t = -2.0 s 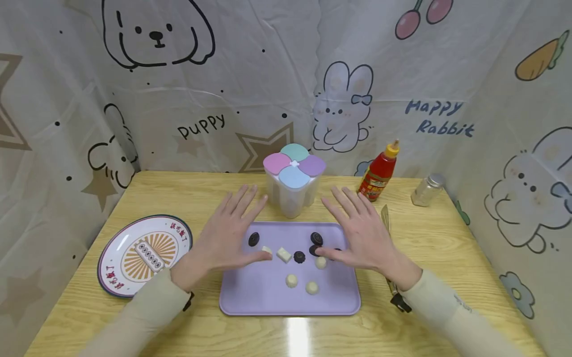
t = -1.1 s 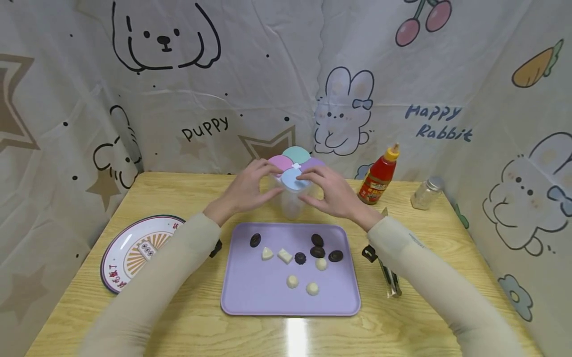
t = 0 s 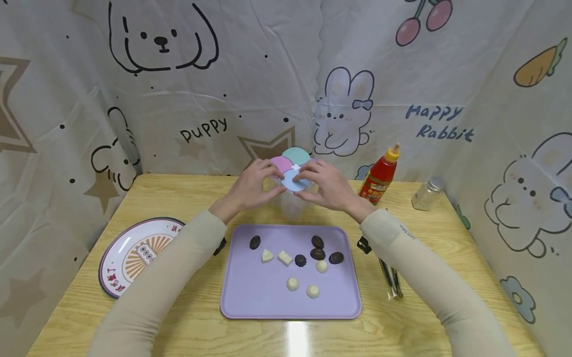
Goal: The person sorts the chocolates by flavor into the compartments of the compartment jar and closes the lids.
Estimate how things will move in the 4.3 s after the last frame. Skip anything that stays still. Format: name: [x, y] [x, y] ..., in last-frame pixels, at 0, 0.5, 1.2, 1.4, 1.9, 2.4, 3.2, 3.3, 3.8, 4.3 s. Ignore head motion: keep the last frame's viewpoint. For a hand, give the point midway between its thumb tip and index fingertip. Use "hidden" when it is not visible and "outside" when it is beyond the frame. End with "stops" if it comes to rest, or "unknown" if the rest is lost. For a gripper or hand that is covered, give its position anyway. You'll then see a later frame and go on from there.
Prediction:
light blue jar flip lid: [295, 179] [295, 175] [296, 169] stops
metal tongs: [387, 264] [387, 264] [387, 264] [387, 264] [387, 264] [387, 264] [378, 240] [376, 239] [373, 227] [380, 244]
left hand: [284, 185] [284, 181] [288, 171] [287, 167] stops
right hand: [295, 187] [296, 182] [303, 172] [310, 169] [351, 203] [379, 234] [377, 240] [377, 238] [380, 230] [390, 246]

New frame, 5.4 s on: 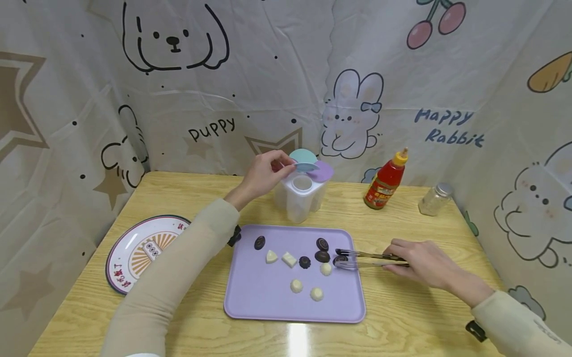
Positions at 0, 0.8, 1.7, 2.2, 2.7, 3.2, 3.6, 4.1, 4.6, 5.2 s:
metal tongs: [375, 260] [375, 252] [344, 184] [344, 183] [367, 199] [368, 231] [360, 245] [360, 245] [356, 245] [362, 219]
oval dark chocolate: [341, 261] [337, 246] [306, 179] [299, 209] stops
oval dark chocolate: [323, 244] [323, 244] [323, 244] [323, 244] [323, 244] [323, 244] [323, 244] [322, 241] [322, 241] [328, 214]
right hand: [380, 261] [382, 254] [354, 191] [353, 190] [378, 206] [373, 236] [364, 247] [361, 248] [358, 249] [367, 224]

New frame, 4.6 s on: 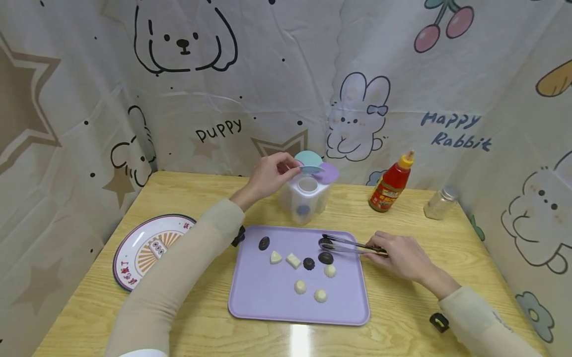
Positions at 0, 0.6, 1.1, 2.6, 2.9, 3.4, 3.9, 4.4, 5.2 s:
metal tongs: [361, 247] [367, 221] [359, 187] [366, 209] [365, 232] [362, 252] [362, 255] [360, 252] [362, 216]
oval dark chocolate: [326, 243] [333, 216] [323, 183] hidden hidden hidden hidden hidden hidden
oval dark chocolate: [326, 258] [326, 258] [326, 258] [326, 258] [326, 258] [326, 258] [326, 256] [325, 250] [326, 210]
right hand: [363, 251] [372, 226] [370, 197] [373, 213] [370, 235] [368, 254] [366, 257] [364, 256] [372, 222]

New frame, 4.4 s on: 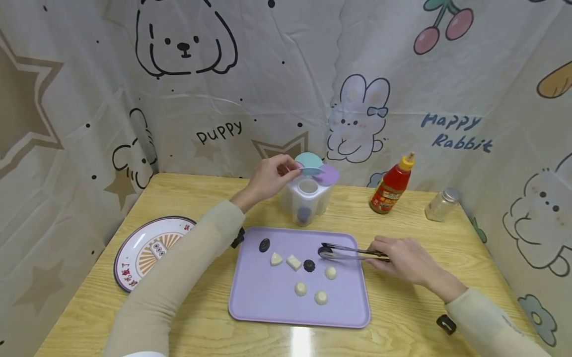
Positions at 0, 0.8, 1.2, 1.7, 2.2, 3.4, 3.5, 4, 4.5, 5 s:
metal tongs: [360, 254] [362, 217] [356, 195] [345, 188] [352, 192] [343, 262] [343, 262] [342, 257] stops
oval dark chocolate: [325, 252] [325, 211] [318, 188] [310, 183] hidden hidden hidden hidden hidden hidden
right hand: [365, 258] [372, 223] [366, 204] [355, 195] [361, 199] [351, 262] [350, 262] [348, 256] stops

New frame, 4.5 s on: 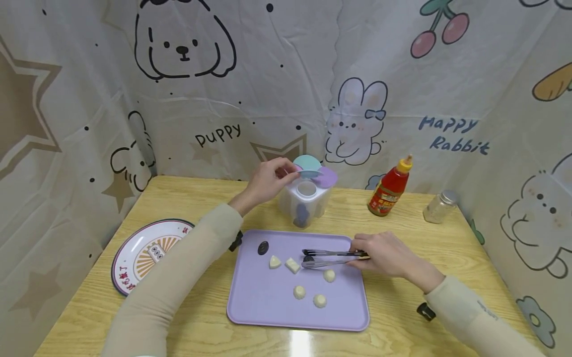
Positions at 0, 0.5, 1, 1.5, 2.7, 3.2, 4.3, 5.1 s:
metal tongs: [341, 258] [342, 257] [355, 222] [348, 193] [337, 215] [311, 237] [290, 242] [323, 239]
round dark chocolate: [308, 261] [310, 259] [318, 217] [314, 187] hidden hidden hidden hidden
oval dark chocolate: [263, 248] [263, 248] [263, 248] [263, 248] [263, 248] [263, 248] [260, 247] [290, 240]
right hand: [348, 259] [350, 258] [365, 228] [359, 200] [348, 220] [322, 238] [302, 241] [333, 242]

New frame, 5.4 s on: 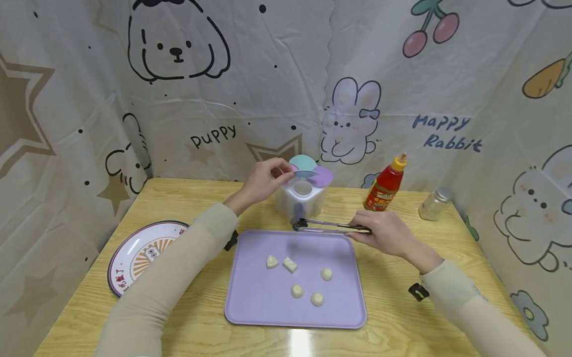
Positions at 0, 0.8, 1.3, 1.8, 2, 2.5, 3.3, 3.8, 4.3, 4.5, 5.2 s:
metal tongs: [333, 227] [341, 191] [338, 189] [350, 196] [357, 200] [373, 223] [382, 241] [382, 241] [384, 241] [378, 242] [378, 242]
oval dark chocolate: [299, 225] [303, 183] [303, 183] hidden hidden hidden hidden hidden hidden hidden hidden
right hand: [346, 233] [353, 196] [350, 195] [361, 201] [368, 206] [385, 227] [384, 244] [384, 246] [382, 248] [381, 240] [329, 192]

